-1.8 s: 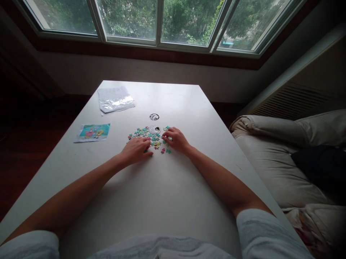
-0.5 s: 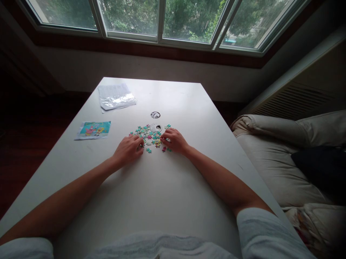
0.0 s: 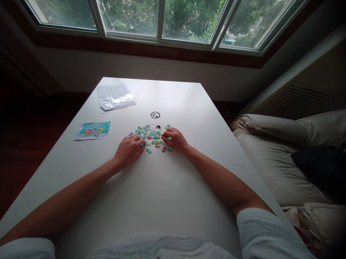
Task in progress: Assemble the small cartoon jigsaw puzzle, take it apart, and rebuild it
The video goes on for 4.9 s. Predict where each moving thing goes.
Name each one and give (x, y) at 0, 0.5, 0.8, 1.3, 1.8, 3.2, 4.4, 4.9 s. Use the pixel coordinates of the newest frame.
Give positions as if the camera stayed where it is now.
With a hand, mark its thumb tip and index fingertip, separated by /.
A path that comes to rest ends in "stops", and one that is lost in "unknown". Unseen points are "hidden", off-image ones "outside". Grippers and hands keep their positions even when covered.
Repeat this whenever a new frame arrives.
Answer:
left hand: (144, 146)/(145, 146) (144, 147)/(146, 147) (142, 147)/(144, 146) (142, 147)/(143, 146) (140, 149)/(140, 149) (141, 147)/(143, 146) (127, 134)/(129, 134) (129, 142)/(127, 142)
right hand: (162, 137)/(163, 140) (161, 138)/(162, 140) (161, 138)/(162, 140) (162, 138)/(162, 140) (162, 139)/(162, 140) (178, 127)/(177, 129) (175, 130)/(174, 131) (175, 130)/(174, 131)

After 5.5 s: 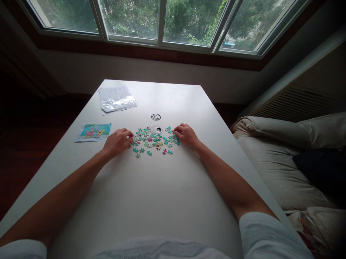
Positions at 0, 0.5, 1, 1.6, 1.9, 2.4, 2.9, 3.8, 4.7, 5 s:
small teal and yellow puzzle piece: hidden (138, 128) (139, 128) (139, 127) (140, 129) (140, 129) (141, 128) (160, 137) (160, 142) (160, 143)
left hand: (132, 138)/(133, 138) (140, 128)/(141, 128) (140, 129)/(141, 129) (139, 129)/(141, 128) (142, 129)/(142, 129) (141, 129)/(142, 130) (143, 129)/(143, 129) (162, 138)/(159, 138) (157, 145)/(158, 145) (158, 145)/(158, 144)
right hand: (175, 132)/(174, 133) (175, 132)/(174, 133) (175, 131)/(174, 132) (175, 132)/(174, 133) (175, 132)/(174, 133) (175, 132)/(174, 132) (175, 131)/(174, 132) (162, 138)/(163, 140) (164, 145)/(165, 148) (164, 146)/(166, 147)

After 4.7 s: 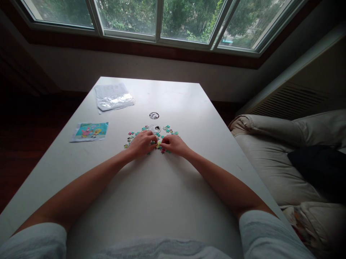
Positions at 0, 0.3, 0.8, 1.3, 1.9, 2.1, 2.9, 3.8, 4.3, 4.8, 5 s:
small teal puzzle piece: hidden hidden hidden hidden (149, 136) (149, 136) (152, 137) (156, 139) (151, 143) stops
left hand: (156, 145)/(156, 144) (156, 145)/(156, 144) (156, 145)/(155, 144) (156, 145)/(155, 144) (150, 137)/(151, 137) (149, 137)/(151, 137) (151, 137)/(154, 138) (154, 139)/(154, 140) (151, 146)/(148, 148) stops
right hand: (162, 145)/(164, 147) (163, 145)/(164, 146) (161, 147)/(162, 146) (160, 146)/(161, 146) (158, 147)/(160, 148) (158, 145)/(158, 147) (158, 141)/(159, 139) (157, 141)/(159, 142) (158, 141)/(159, 143) (156, 151)/(156, 145) (155, 150)/(156, 145)

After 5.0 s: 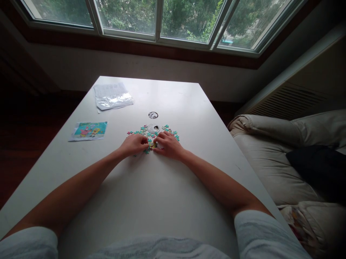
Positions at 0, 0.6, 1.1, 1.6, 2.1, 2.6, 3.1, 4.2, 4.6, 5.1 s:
left hand: (147, 145)/(145, 148) (148, 145)/(149, 147) (145, 162)/(152, 153) (148, 164)/(152, 154) (148, 158)/(152, 146) (147, 159)/(151, 149) (144, 154)/(149, 144) (133, 150)/(133, 149) (136, 151)/(134, 149) (136, 151)/(136, 149)
right hand: (154, 149)/(155, 144) (154, 149)/(156, 143) (154, 149)/(155, 144) (153, 149)/(155, 144) (154, 149)/(156, 144) (154, 147)/(157, 145) (155, 146)/(154, 142) (157, 142)/(156, 143) stops

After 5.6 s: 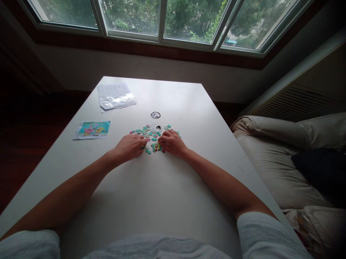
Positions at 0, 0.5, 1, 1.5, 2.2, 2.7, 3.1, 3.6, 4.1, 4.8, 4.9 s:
joined puzzle section with yellow cartoon character: (156, 147) (156, 147) (156, 147) (156, 147) (156, 147) (156, 147) (158, 147) (159, 146) (160, 146) (158, 153) (160, 155)
small green puzzle piece: hidden hidden (147, 144) (147, 139) (154, 140) (155, 141) (162, 142) (162, 144) (161, 145) hidden hidden
left hand: (142, 148)/(143, 148) (140, 152)/(141, 152) (141, 152)/(144, 153) (149, 142)/(150, 142) (156, 142)/(154, 139) (155, 141)/(153, 142) (156, 150)/(157, 151) (156, 151)/(159, 151) (156, 151)/(159, 151) (157, 159)/(160, 157) (158, 161)/(160, 159)
right hand: (159, 142)/(159, 143) (160, 142)/(159, 142) (161, 141)/(160, 141) (160, 140)/(160, 142) (155, 142)/(157, 143) (156, 142)/(158, 142) (163, 141)/(165, 143) (163, 144)/(165, 146) (163, 144)/(165, 146) (163, 146)/(164, 144) (164, 153)/(164, 146)

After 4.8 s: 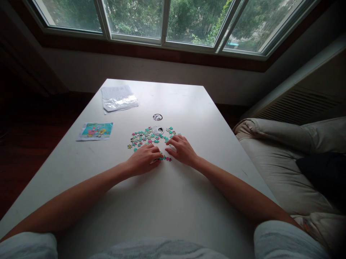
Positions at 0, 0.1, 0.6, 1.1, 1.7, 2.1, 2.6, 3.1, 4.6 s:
small pink puzzle piece: (169, 159) (168, 158) (163, 153) (163, 148) stops
small teal puzzle piece: hidden hidden hidden hidden hidden hidden hidden (143, 136) (158, 146)
left hand: (160, 162)/(163, 161) (161, 165)/(163, 163) (159, 170)/(165, 167) (148, 153)/(148, 137) (154, 146)/(154, 130) (154, 147)/(154, 132) (140, 132)/(144, 130) (143, 137)/(145, 136) (159, 147)/(156, 144)
right hand: (166, 150)/(167, 147) (167, 156)/(167, 149) (168, 149)/(169, 140) (163, 150)/(166, 132) (163, 148)/(161, 134) (164, 149)/(160, 139) (167, 144)/(162, 136) (168, 143)/(164, 137) (161, 152)/(159, 146)

